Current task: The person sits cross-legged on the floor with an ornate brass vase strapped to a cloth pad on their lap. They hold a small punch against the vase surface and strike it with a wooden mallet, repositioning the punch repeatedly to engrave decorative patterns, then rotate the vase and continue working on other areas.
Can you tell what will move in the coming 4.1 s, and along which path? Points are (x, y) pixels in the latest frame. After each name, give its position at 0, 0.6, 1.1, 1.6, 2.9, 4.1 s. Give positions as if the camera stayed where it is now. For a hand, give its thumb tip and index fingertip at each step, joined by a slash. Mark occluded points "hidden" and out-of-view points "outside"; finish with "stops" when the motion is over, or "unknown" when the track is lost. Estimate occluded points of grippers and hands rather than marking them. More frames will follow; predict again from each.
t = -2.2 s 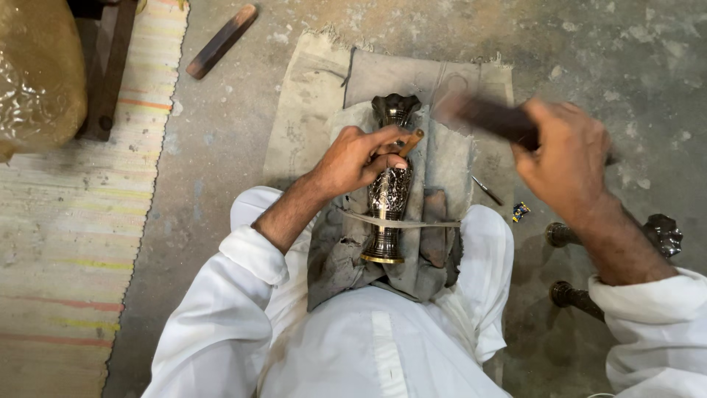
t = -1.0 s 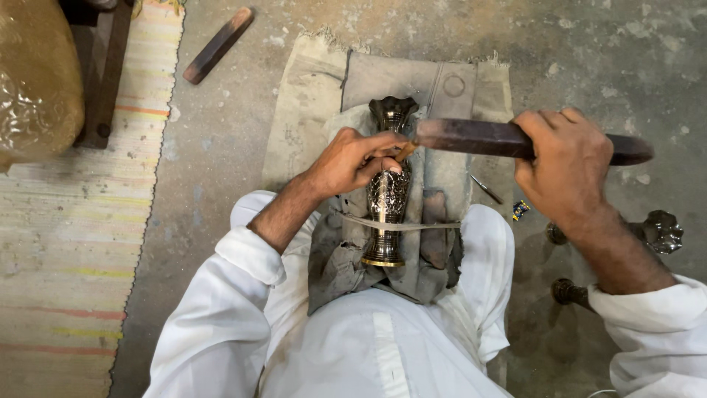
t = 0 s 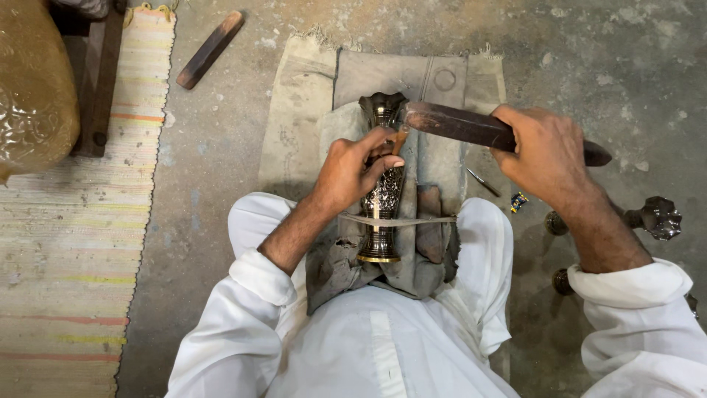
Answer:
long dark wooden mallet stick: (508, 135) (502, 135) (499, 131) (509, 112) (506, 143) (497, 118)
small orange-brown engraving punch: (397, 145) (403, 155) (397, 150) (397, 146) (368, 140) (389, 153)
left hand: (402, 160)/(394, 132) (409, 172)/(400, 147) (398, 168)/(392, 142) (392, 165)/(388, 136) (375, 157)/(370, 130) (390, 169)/(388, 140)
right hand: (491, 143)/(496, 129) (497, 145)/(496, 126) (491, 138)/(492, 129) (480, 130)/(492, 118) (487, 155)/(498, 143) (485, 132)/(494, 115)

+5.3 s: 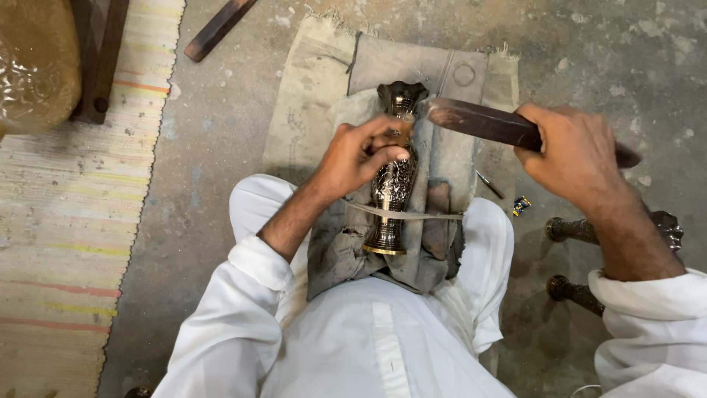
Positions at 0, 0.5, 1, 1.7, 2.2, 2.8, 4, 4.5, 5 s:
long dark wooden mallet stick: (534, 134) (553, 140) (552, 131) (550, 138) (561, 131) (533, 170) (548, 212) (502, 214) (505, 214)
small orange-brown engraving punch: (403, 136) (430, 147) (434, 142) (431, 145) (434, 140) (439, 133) (463, 166) (455, 233) (484, 242)
left hand: (405, 156)/(407, 123) (426, 162)/(428, 135) (431, 159)/(433, 130) (426, 159)/(432, 133) (426, 153)/(435, 127) (439, 152)/(447, 120) (453, 171)/(475, 160) (451, 242)/(465, 228) (459, 253)/(481, 232)
right hand: (520, 145)/(520, 130) (540, 144)/(545, 133) (538, 137)/(546, 124) (545, 143)/(543, 127) (548, 135)/(552, 124) (506, 185)/(515, 164) (538, 216)/(547, 194) (480, 215)/(482, 212) (487, 208)/(488, 206)

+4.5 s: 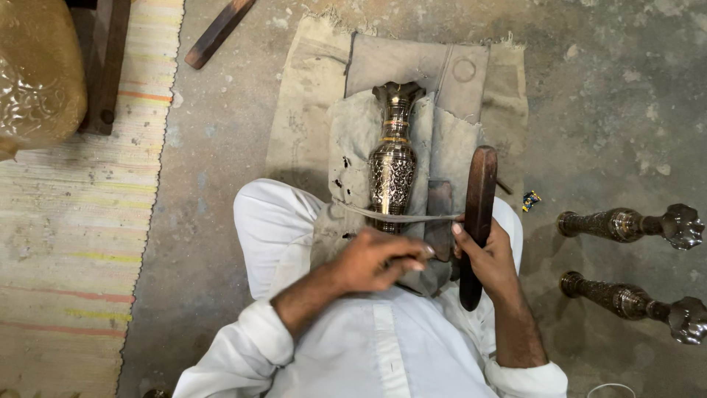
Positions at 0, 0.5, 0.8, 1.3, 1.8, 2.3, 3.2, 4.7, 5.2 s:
long dark wooden mallet stick: (476, 227) (481, 225) (468, 233) (440, 238) (460, 238) (518, 198) (521, 186) (494, 193) (472, 62)
small orange-brown engraving punch: (420, 254) (455, 258) (409, 241) (362, 141) (419, 152) (424, 156) (418, 150) (384, 122) (356, 105)
left hand: (417, 263)/(429, 249) (431, 271)/(452, 249) (415, 249)/(418, 234) (372, 163)/(367, 136) (413, 171)/(427, 145) (420, 170)/(432, 148) (413, 168)/(428, 143) (387, 141)/(383, 105) (366, 120)/(351, 91)
right hand: (455, 228)/(458, 224) (462, 220)/(464, 217) (445, 234)/(451, 231) (413, 250)/(427, 240) (443, 242)/(445, 230) (509, 198)/(519, 176) (513, 198)/(522, 165) (472, 194)/(476, 179) (448, 65)/(466, 57)

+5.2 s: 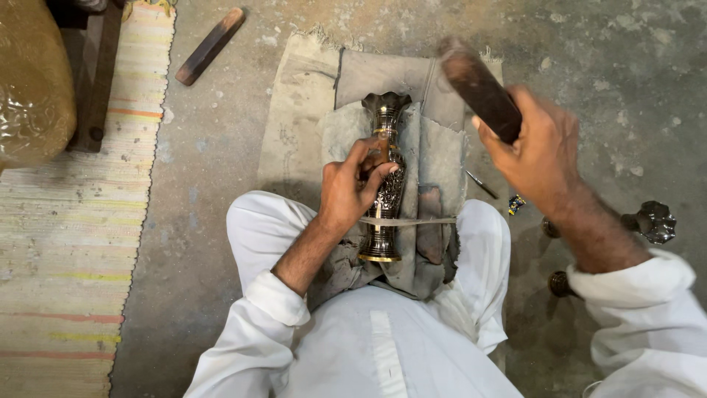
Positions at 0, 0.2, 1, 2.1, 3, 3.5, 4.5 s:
long dark wooden mallet stick: (503, 116) (494, 109) (497, 66) (562, 65) (518, 77) (523, 96) (576, 114)
small orange-brown engraving punch: (383, 153) (382, 153) (388, 141) (415, 119) (397, 142) stops
left hand: (394, 167)/(378, 139) (392, 167)/(376, 143) (398, 155)/(383, 123) (423, 140)/(415, 102) (404, 159)/(395, 125) stops
right hand: (479, 119)/(496, 110) (486, 117)/(482, 95) (485, 89)/(495, 62) (557, 82)/(553, 64) (501, 101)/(520, 80) (509, 109)/(508, 83) (549, 133)/(535, 110)

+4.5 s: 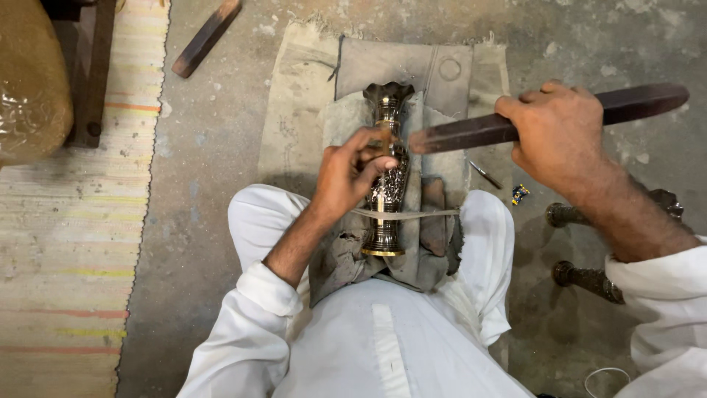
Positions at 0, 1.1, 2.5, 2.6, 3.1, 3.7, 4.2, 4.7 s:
long dark wooden mallet stick: (549, 119) (549, 84) (564, 74) (583, 83) (568, 129) (525, 209) (524, 219) (609, 186)
small orange-brown engraving punch: (386, 145) (411, 134) (408, 136) (413, 139) (426, 189) (465, 171) (488, 125) (484, 126)
left hand: (393, 162)/(387, 129) (411, 154)/(411, 116) (403, 155)/(406, 122) (399, 154)/(417, 123) (426, 205)/(433, 199) (471, 194)/(475, 172) (482, 149)/(497, 118) (474, 147)/(485, 118)
right hand: (526, 136)/(512, 116) (531, 97)/(531, 81) (553, 87)/(566, 67) (564, 93)/(556, 70) (534, 153)/(544, 131) (496, 211)/(501, 205) (502, 229)/(500, 212) (573, 185)/(601, 170)

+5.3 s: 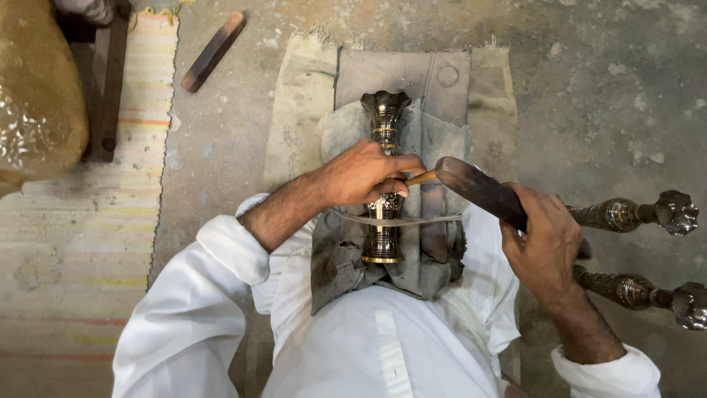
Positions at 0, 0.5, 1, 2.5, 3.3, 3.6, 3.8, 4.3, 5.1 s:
long dark wooden mallet stick: (515, 209) (533, 199) (525, 195) (447, 246) (409, 254) (446, 231) (476, 214) (476, 144) (497, 104)
small orange-brown engraving punch: (418, 179) (417, 179) (414, 179) (329, 155) (336, 170) (363, 158) (374, 166) stops
left hand: (411, 197)/(417, 175) (409, 195)/(418, 173) (406, 194)/(417, 173) (347, 170)/(338, 156) (350, 185)/(340, 169) (378, 174)/(364, 151) (389, 174)/(371, 154) (393, 177)/(373, 158) (393, 175)/(373, 169)
right hand: (507, 217)/(511, 185) (504, 202)/(520, 188) (501, 201)/(517, 186) (415, 268)/(432, 238) (401, 260)/(412, 248) (419, 247)/(428, 238) (464, 222)/(454, 205) (465, 150)/(473, 138) (475, 109)/(476, 102)

